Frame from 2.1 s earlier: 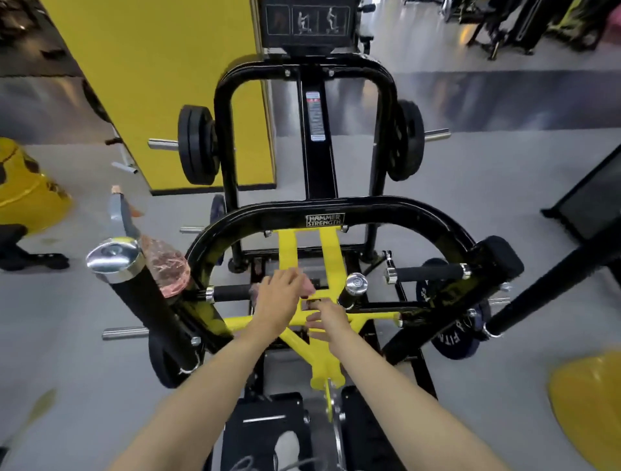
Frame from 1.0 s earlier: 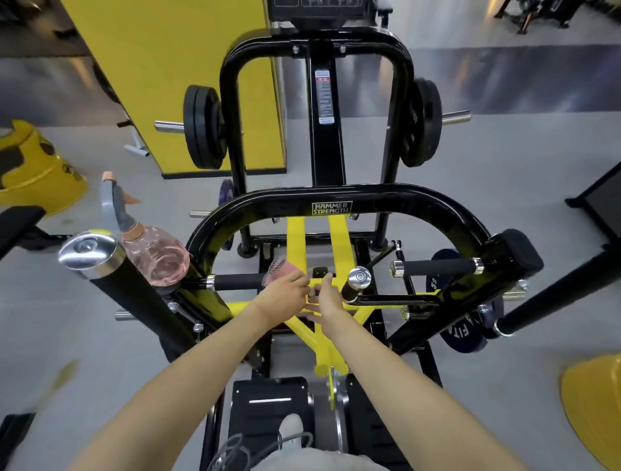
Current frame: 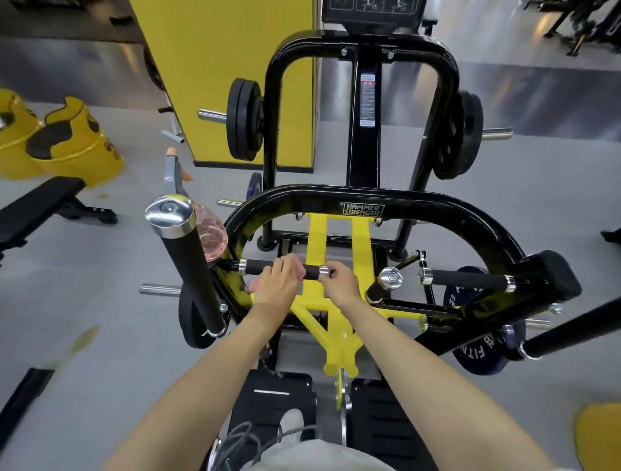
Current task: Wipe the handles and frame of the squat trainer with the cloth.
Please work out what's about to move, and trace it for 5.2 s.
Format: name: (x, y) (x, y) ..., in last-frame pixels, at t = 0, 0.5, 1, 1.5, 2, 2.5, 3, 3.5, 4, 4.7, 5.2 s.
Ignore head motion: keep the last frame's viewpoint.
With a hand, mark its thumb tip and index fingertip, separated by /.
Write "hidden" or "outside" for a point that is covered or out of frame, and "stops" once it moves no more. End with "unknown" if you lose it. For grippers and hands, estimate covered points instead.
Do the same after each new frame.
pink cleaning cloth: (291, 266) (262, 258) (325, 264) (285, 263) (245, 262) (320, 273) (253, 278) (290, 285) (338, 311) (297, 288) (252, 283)
left hand: (278, 297)/(284, 270) (255, 290)/(254, 263) (312, 270)/(327, 267) (303, 272)/(301, 267) (262, 269)/(257, 265) (298, 309)/(306, 263) (262, 293)/(258, 279) (265, 282)/(272, 281) (332, 297)/(333, 295) (291, 295)/(290, 286) (246, 284)/(246, 273)
right hand: (321, 274)/(322, 265) (327, 275)/(326, 271) (327, 271)/(321, 271) (332, 278)/(329, 276) (333, 274)/(327, 272) (328, 269)/(328, 276) (328, 277)/(329, 274) (328, 281)/(328, 276) (329, 276)/(329, 275) (327, 277)/(328, 273) (320, 274)/(321, 266)

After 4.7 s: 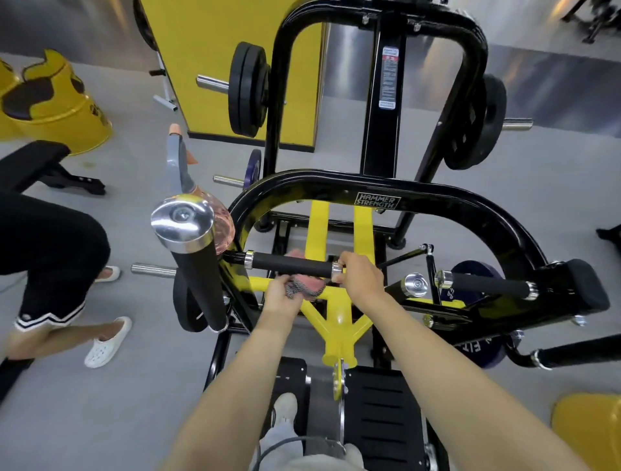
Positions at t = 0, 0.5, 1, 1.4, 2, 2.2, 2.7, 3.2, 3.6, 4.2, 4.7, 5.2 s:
pink cleaning cloth: (306, 284) (260, 279) (226, 283) (228, 273) (242, 261) (240, 265) (262, 265) (259, 279) (265, 284) (323, 287) (343, 268) (317, 283)
left hand: (299, 291)/(297, 281) (253, 280)/(253, 267) (249, 274)/(247, 251) (258, 255)/(259, 250) (255, 263)/(239, 250) (264, 259)/(243, 262) (250, 276)/(240, 285) (250, 275)/(247, 269) (270, 277)/(265, 270) (307, 285)/(321, 275) (341, 285)/(349, 286) (323, 294)/(329, 294)
right hand: (340, 276)/(342, 271) (334, 272)/(335, 263) (314, 266)/(305, 261) (319, 265)/(307, 262) (315, 268)/(306, 261) (316, 265)/(306, 262) (312, 267)/(304, 258) (313, 266)/(305, 258) (316, 277)/(306, 253) (362, 316)/(358, 278) (364, 316)/(360, 280) (360, 307)/(348, 289)

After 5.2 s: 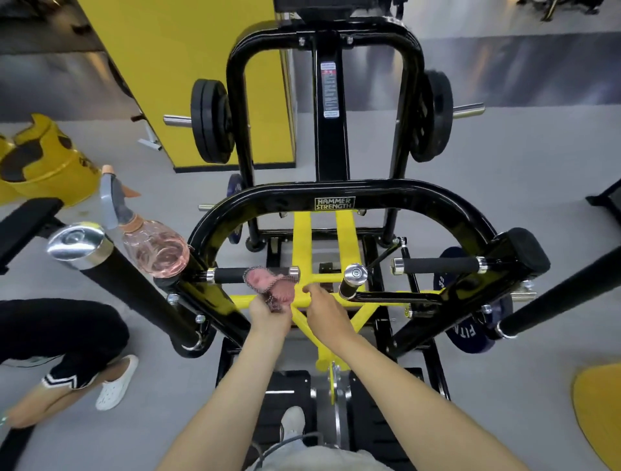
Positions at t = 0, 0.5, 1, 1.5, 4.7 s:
pink cleaning cloth: (273, 287) (232, 298) (226, 299) (229, 312) (202, 278)
pink spray bottle with grey trigger: (149, 243) (149, 243) (149, 243) (165, 247) (246, 311)
left hand: (282, 298)/(283, 296) (227, 287)/(217, 283) (223, 292)/(202, 272) (220, 299)/(216, 283) (196, 269)/(207, 266)
right hand: (317, 304)/(306, 289) (253, 256)/(244, 248) (122, 247)/(148, 180) (130, 219)/(137, 190) (226, 287)/(226, 278)

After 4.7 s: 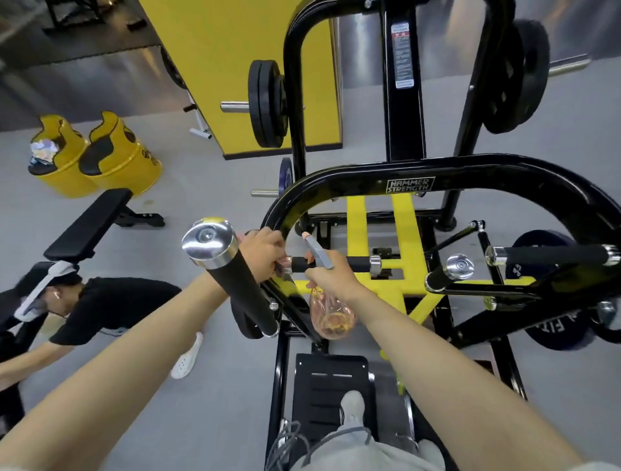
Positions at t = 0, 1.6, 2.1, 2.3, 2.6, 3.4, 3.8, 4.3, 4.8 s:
pink cleaning cloth: (282, 266) (247, 290) (256, 287) (260, 286) (266, 284) (254, 334) (321, 415) (320, 416) (291, 442)
pink spray bottle with grey trigger: (330, 302) (325, 302) (330, 301) (330, 302) (331, 303) (351, 337) (410, 422) (404, 445) (378, 466)
left hand: (277, 257)/(286, 254) (241, 286)/(246, 288) unknown
right hand: (308, 276)/(306, 267) (307, 281)/(307, 274) (312, 276)/(304, 267) (309, 277)/(301, 267) (315, 279)/(309, 267) (335, 320)/(322, 294) (389, 395)/(382, 383) (396, 413)/(389, 397) (367, 435)/(362, 417)

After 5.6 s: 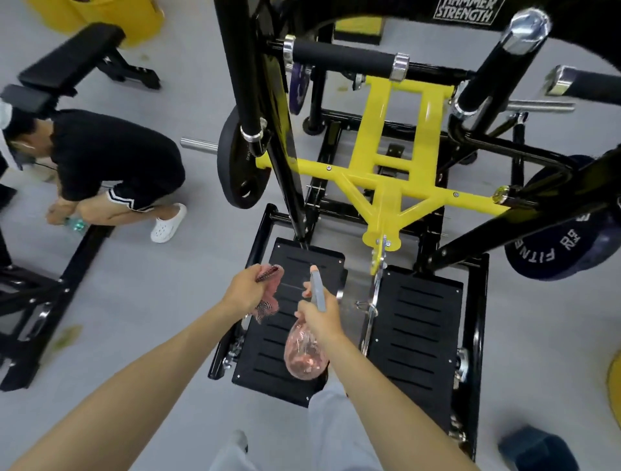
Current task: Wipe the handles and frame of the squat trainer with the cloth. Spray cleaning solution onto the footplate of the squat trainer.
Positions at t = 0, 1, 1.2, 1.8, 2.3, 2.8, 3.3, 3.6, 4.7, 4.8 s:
pink cleaning cloth: (268, 290) (256, 298) (260, 292) (262, 287) (275, 299) (245, 316) (249, 333) (246, 343) (246, 358) (249, 358)
pink spray bottle with grey trigger: (308, 342) (255, 318) (260, 308) (271, 299) (288, 312) (256, 325) (263, 354) (248, 376) (250, 407) (253, 405)
left hand: (266, 281)/(273, 278) (252, 293)/(259, 290) (257, 287)/(264, 284) (256, 283)/(263, 279) (269, 294)/(275, 291) (239, 314)/(245, 310) (243, 329)/(251, 322) (241, 336)/(248, 333) (242, 351)/(248, 348) (244, 352)/(250, 351)
right hand: (300, 308)/(302, 291) (278, 296)/(277, 292) (277, 289)/(278, 283) (288, 280)/(290, 277) (312, 293)/(314, 294) (272, 306)/(276, 304) (296, 334)/(298, 338) (276, 355)/(277, 357) (274, 383)/(275, 384) (277, 382)/(279, 382)

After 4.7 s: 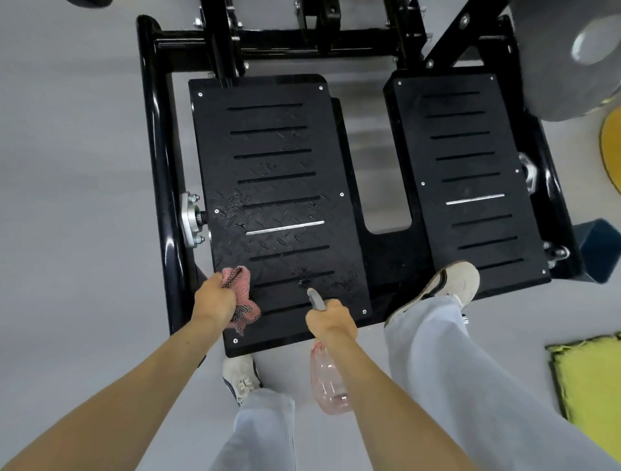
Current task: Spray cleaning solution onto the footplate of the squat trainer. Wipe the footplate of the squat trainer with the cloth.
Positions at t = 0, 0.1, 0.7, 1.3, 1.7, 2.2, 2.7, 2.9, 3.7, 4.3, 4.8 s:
pink cleaning cloth: (241, 298) (247, 296) (280, 276) (316, 263) (321, 252) (248, 222) (211, 187) (215, 168) (235, 104) (190, 101) (228, 100)
pink spray bottle with grey trigger: (330, 369) (335, 361) (429, 248) (463, 223) (441, 229) (441, 229) (441, 229) hidden hidden hidden hidden
left hand: (226, 289)/(234, 281) (232, 289)/(241, 284) (268, 267)/(276, 264) (304, 252)/(312, 251) (313, 251)/(319, 240) (234, 211)/(240, 199) (213, 180)/(207, 166) (213, 166)/(216, 149) (242, 115)/(244, 96) (187, 120)/(178, 105) (233, 108)/(229, 87)
right hand: (316, 311)/(319, 312) (322, 306)/(325, 305) (421, 239)/(420, 250) (434, 242)/(437, 248) (397, 273)/(397, 277) (263, 246)/(270, 252) (243, 180)/(254, 192) (270, 161)/(276, 166) (296, 171)/(318, 125) (295, 172)/(316, 120) (296, 170)/(317, 118)

